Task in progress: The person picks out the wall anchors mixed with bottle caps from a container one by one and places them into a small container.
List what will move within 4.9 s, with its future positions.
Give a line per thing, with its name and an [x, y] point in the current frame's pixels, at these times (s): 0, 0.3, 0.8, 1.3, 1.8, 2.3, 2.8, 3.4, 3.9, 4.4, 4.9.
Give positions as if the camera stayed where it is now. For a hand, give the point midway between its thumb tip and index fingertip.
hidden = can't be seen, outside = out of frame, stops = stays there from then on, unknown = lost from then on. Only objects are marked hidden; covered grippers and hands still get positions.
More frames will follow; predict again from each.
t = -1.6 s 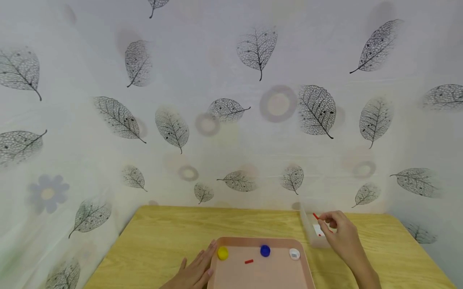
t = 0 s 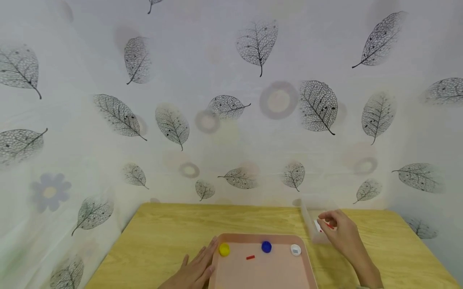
red plastic wall anchor: [250, 258] [250, 258] [250, 258] [250, 258] [250, 258] [250, 261] [250, 259] [257, 251] [267, 247] [281, 234] [304, 224]
right hand: [319, 221] [310, 218] [280, 229] [262, 243] [253, 257] [252, 262] [254, 260] [261, 255] [269, 249] [285, 238] [307, 229]

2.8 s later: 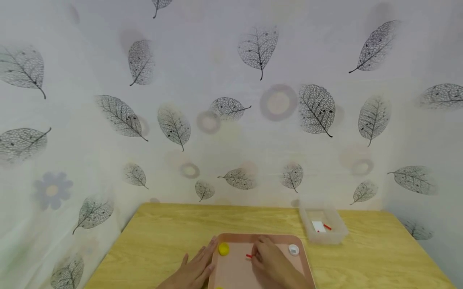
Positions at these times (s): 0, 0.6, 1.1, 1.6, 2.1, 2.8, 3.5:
red plastic wall anchor: [250, 256] [257, 249] [265, 244] [279, 232] [301, 222] [319, 220] [320, 223]
left hand: [216, 252] [216, 253] [216, 253] [217, 258] [216, 262] [213, 283] [213, 285]
right hand: [253, 258] [260, 253] [268, 247] [283, 236] [304, 227] [323, 224] [324, 227]

